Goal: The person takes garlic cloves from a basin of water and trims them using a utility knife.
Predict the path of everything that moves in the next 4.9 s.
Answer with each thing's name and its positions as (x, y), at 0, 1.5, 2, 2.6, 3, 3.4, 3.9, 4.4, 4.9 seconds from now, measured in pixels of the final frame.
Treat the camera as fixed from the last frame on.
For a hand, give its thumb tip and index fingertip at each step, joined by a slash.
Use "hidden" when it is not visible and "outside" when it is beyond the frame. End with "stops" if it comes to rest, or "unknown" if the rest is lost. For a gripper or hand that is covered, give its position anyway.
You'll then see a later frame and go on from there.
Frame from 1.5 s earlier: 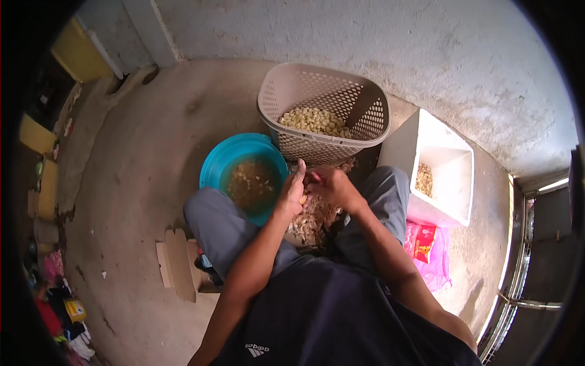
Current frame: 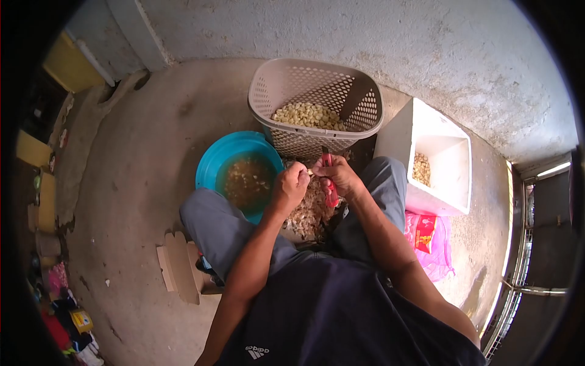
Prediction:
red utility knife: (329, 179) (330, 177) (323, 180) (338, 171) (337, 169) (324, 181) (324, 182) (321, 182) (319, 181)
garlic clove: (310, 171) (309, 168) (302, 168) (323, 165) (324, 157) (311, 165) (312, 167) (309, 166) (307, 164)
left hand: (305, 171)/(304, 172) (307, 169)/(309, 170) (301, 167)/(302, 168) (311, 178)/(310, 179) (316, 166)/(315, 164) (308, 169)/(308, 166) stops
right hand: (315, 170)/(319, 170) (313, 166)/(313, 164) (307, 169)/(306, 167) (327, 157)/(322, 157) (330, 150)/(326, 152) (316, 157)/(314, 163) (316, 158)/(315, 167) stops

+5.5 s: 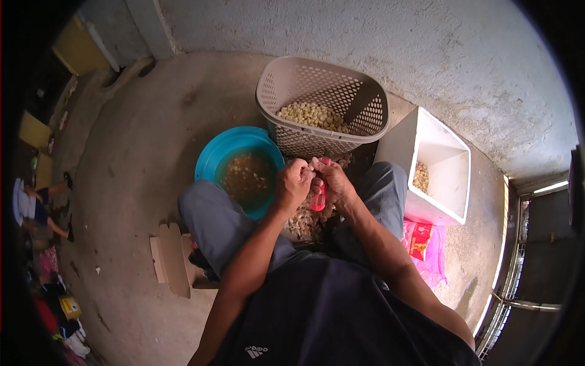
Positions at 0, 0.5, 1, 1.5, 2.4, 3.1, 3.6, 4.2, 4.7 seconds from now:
red utility knife: (321, 184) (326, 183) (356, 148) (345, 159) (327, 180) (331, 185) (328, 184) (333, 181) (325, 183)
garlic clove: hidden hidden hidden (294, 174) (312, 168) (315, 171) (313, 166) (318, 164) (311, 163)
left hand: (310, 170)/(306, 170) (305, 166)/(303, 166) (317, 176)/(315, 174) (286, 153)/(302, 161) (311, 171)/(311, 172) stops
right hand: (316, 159)/(315, 167) (313, 164)/(310, 166) (344, 123)/(345, 114) (298, 193)/(298, 185) (316, 162)/(315, 166) (322, 166)/(320, 169) (318, 165)/(315, 163) (324, 163)/(317, 163) (320, 159)/(311, 161)

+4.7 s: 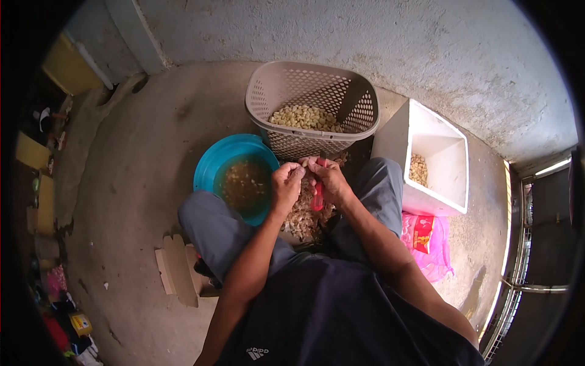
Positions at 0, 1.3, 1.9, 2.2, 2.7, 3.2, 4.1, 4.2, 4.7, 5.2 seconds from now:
red utility knife: (318, 184) (319, 186) (323, 181) (321, 186) (319, 186) (319, 186) (318, 185) (320, 187) (346, 157) (336, 186)
garlic clove: (303, 165) (299, 170) (309, 164) (309, 165) (305, 166) (304, 169) (302, 167) (300, 169) (332, 108) hidden
right hand: (311, 160)/(303, 163) (302, 171)/(302, 173) (315, 159)/(310, 161) (314, 160)/(310, 165) (309, 167)/(308, 168) (306, 169)/(307, 169) (306, 166)/(303, 166) (303, 170)/(302, 169) (338, 132)/(340, 116) (314, 171)/(312, 163)

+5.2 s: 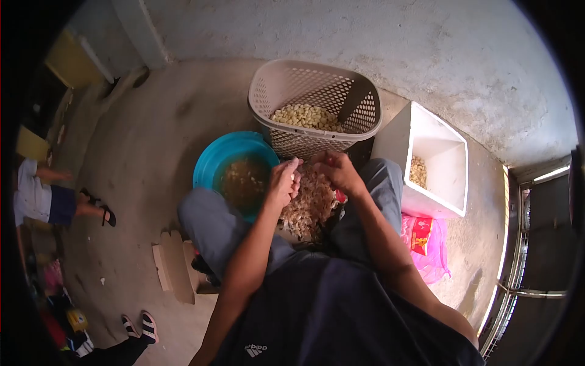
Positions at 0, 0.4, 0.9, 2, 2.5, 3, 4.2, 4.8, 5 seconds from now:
red utility knife: (337, 186) (331, 184) (323, 182) (311, 166) (305, 167) (305, 166) (305, 166) (305, 179) (305, 183)
left hand: (297, 160)/(302, 162) (273, 154)/(297, 159) (291, 158)/(298, 163) (294, 158)/(299, 169) (295, 159)/(299, 171) (294, 159)/(298, 171) (294, 158)/(298, 170) (290, 160)/(297, 168) (285, 157)/(294, 165)
right hand: (316, 170)/(314, 162) (293, 189)/(291, 172) (307, 163)/(306, 160) (305, 169)/(313, 170) (302, 173)/(312, 173) (300, 171)/(311, 172) (300, 170)/(312, 169) (299, 181)/(308, 178) (299, 189)/(305, 180)

